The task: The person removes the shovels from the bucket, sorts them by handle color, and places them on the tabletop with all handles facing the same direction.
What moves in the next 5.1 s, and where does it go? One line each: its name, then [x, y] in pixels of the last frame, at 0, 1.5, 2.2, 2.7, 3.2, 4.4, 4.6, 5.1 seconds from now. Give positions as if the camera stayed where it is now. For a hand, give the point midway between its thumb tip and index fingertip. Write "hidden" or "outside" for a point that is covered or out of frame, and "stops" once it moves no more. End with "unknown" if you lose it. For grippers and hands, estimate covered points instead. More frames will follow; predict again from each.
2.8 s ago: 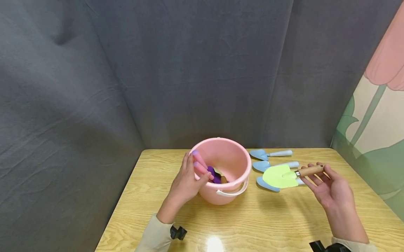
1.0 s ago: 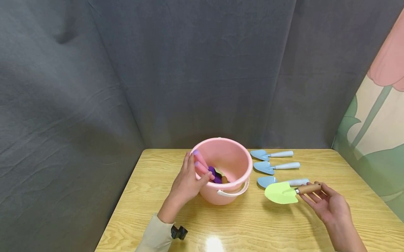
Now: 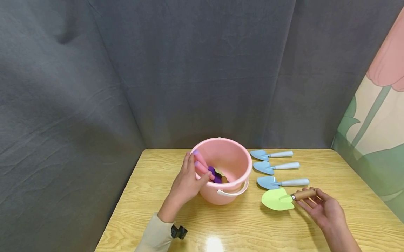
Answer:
right hand: [318, 188] [315, 193] [314, 193] stops

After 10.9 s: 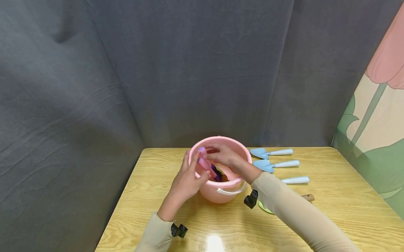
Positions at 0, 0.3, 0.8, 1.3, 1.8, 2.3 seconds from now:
purple shovel with pink handle: [211, 165] [212, 164] [211, 164] [212, 164] [210, 157] [211, 152]
right hand: [207, 154] [207, 154] [206, 154] [208, 153] [212, 145] [214, 137]

